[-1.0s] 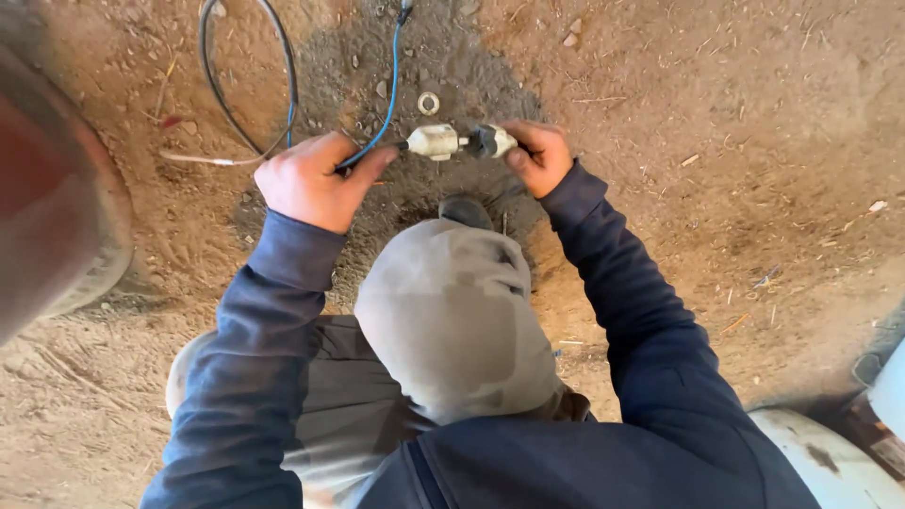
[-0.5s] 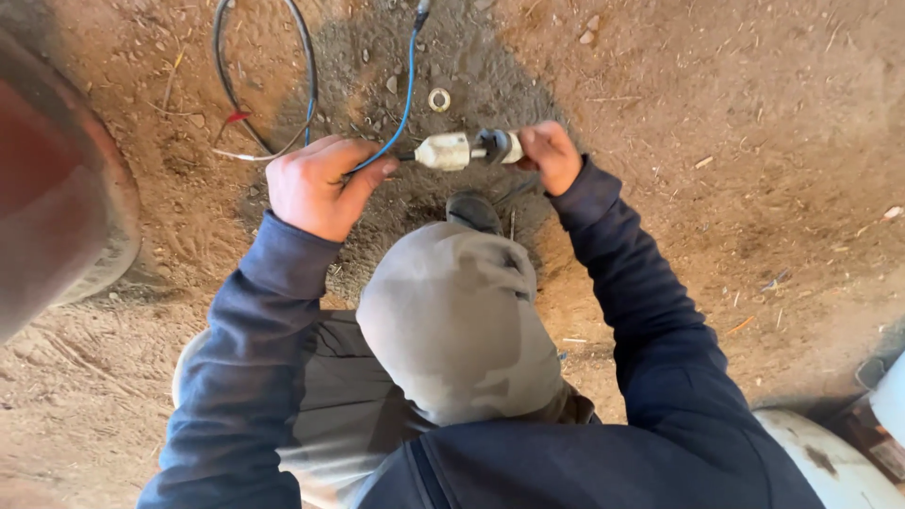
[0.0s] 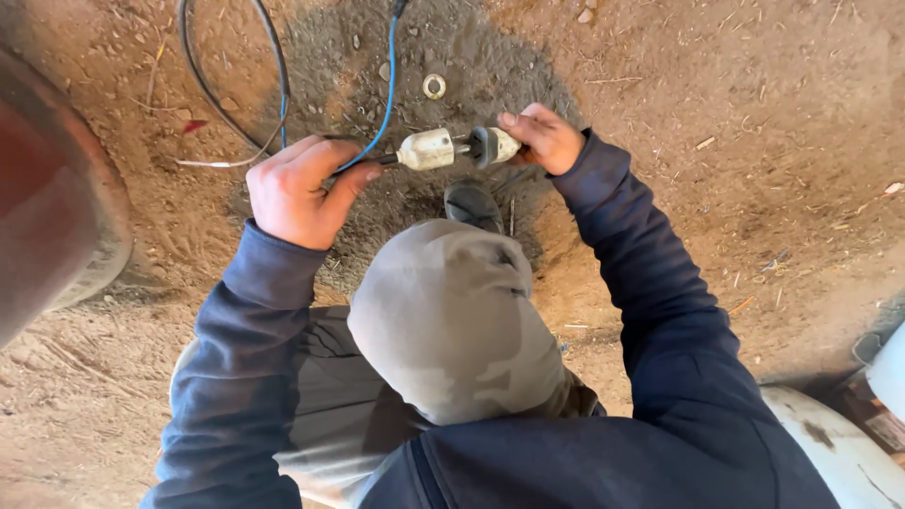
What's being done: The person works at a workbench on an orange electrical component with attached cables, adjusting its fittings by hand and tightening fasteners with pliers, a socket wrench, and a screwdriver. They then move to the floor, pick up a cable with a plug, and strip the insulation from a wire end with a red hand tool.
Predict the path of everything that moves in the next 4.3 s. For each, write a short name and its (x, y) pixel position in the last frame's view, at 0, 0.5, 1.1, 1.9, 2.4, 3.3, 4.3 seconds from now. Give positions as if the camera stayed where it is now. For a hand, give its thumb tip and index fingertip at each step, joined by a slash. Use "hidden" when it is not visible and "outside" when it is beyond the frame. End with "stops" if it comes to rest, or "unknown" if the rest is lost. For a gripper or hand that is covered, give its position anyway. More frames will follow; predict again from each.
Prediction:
cable with white plug and red and black clips: (368, 148) (400, 168) (396, 177) (382, 177) (154, 140) (303, 281) outside
white and black extension cord socket: (493, 146) (462, 149) (436, 150) (424, 148) (103, 311) stops
left hand: (373, 169)/(359, 153) (401, 195)/(385, 165) (399, 192)/(377, 185) (387, 192)/(376, 164) (162, 165)/(213, 177) (328, 302)/(316, 279) outside
right hand: (510, 119)/(517, 135) (488, 132)/(500, 161) (461, 176)/(476, 172) (455, 181)/(478, 172) (511, 108)/(522, 68) (147, 393)/(190, 396) outside

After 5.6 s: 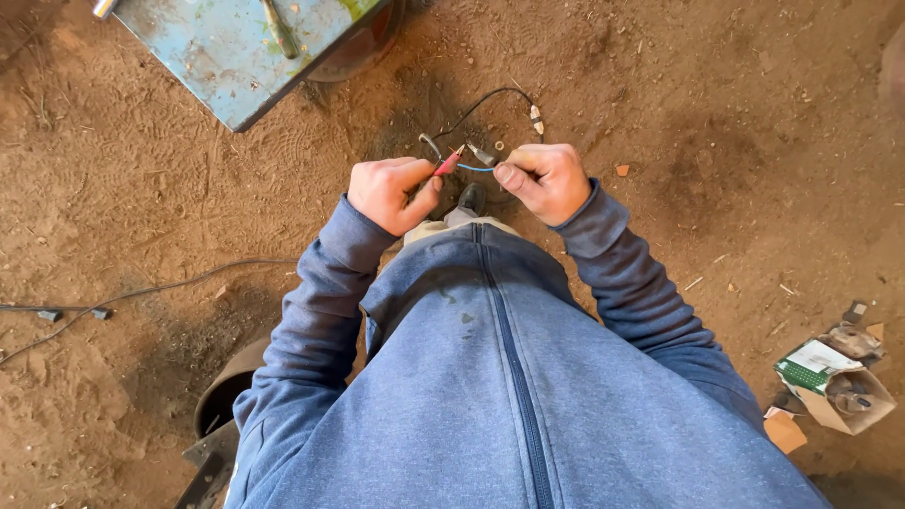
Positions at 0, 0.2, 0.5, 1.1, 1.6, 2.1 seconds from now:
cable with white plug and red and black clips: (461, 165) (461, 167) (461, 165) (440, 152) stops

